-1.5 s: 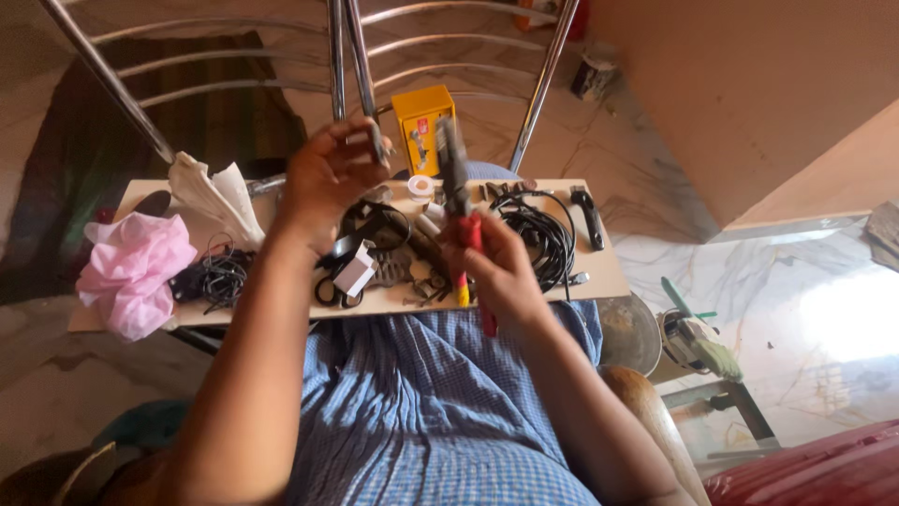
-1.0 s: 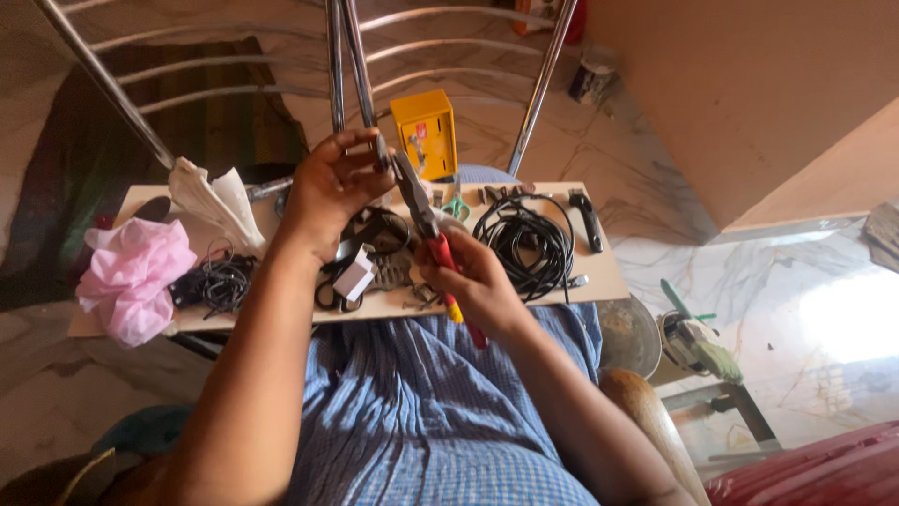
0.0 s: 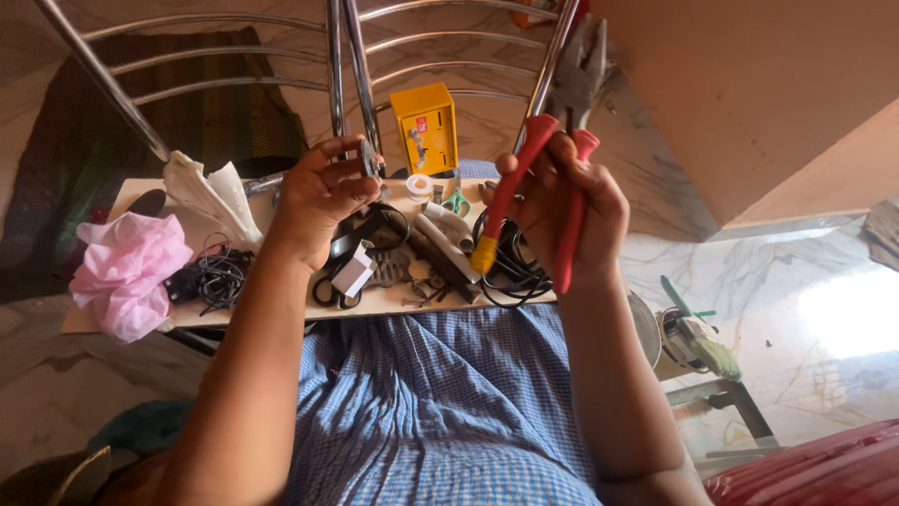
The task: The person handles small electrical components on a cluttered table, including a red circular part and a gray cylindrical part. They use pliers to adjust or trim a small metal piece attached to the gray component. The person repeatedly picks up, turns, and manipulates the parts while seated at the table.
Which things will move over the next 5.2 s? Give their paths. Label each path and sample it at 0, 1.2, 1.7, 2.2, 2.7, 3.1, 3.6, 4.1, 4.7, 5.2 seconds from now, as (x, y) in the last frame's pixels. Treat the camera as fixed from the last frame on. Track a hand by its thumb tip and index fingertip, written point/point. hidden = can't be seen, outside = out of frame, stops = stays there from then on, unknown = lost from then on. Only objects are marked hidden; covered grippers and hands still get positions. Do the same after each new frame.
red-handled pliers: (565, 129) (512, 141) (481, 130) (498, 126) (496, 128) (497, 151) (484, 195) (455, 225) (444, 244) (442, 251)
gray round metal component: (369, 160) (373, 160) (366, 162) (367, 165) (366, 161) (367, 158) (364, 142) (367, 148) (373, 162) (369, 180)
left hand: (373, 187)/(362, 145) (373, 184)/(365, 141) (368, 188)/(357, 145) (366, 191)/(357, 148) (369, 187)/(358, 142) (367, 185)/(357, 142) (363, 165)/(357, 130) (353, 162)/(367, 125) (361, 188)/(379, 144) (352, 205)/(378, 159)
right hand: (582, 162)/(565, 156) (535, 168)/(511, 151) (499, 202)/(490, 154) (502, 201)/(494, 154) (491, 203)/(494, 156) (511, 201)/(507, 173) (516, 276)/(482, 206) (523, 305)/(456, 222) (513, 307)/(452, 257) (518, 309)/(445, 249)

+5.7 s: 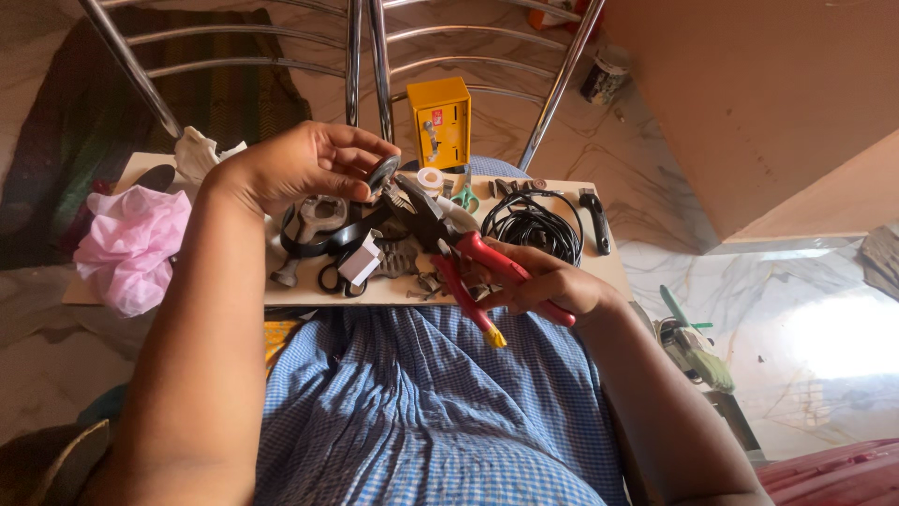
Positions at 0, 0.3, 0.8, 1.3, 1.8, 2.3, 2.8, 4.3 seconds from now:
red-handled pliers: (452, 249) (453, 249) (449, 235) (459, 216) (470, 205) (490, 216) (472, 237) (474, 216)
gray round metal component: (382, 173) (387, 173) (386, 157) (378, 167) (382, 183) (386, 167) (382, 160) (387, 193)
left hand: (366, 199)/(394, 153) (369, 202)/(398, 157) (374, 167)/(389, 147) (375, 144)/(373, 171) (380, 152)/(377, 186) (369, 137)/(387, 167) (367, 152)/(383, 163) (390, 166)/(386, 196)
right hand: (525, 311)/(452, 241) (517, 307)/(454, 244) (505, 300)/(445, 236) (491, 272)/(466, 220) (478, 224)/(492, 220) (502, 249)/(496, 222) (485, 288)/(468, 274) (472, 236)/(481, 216)

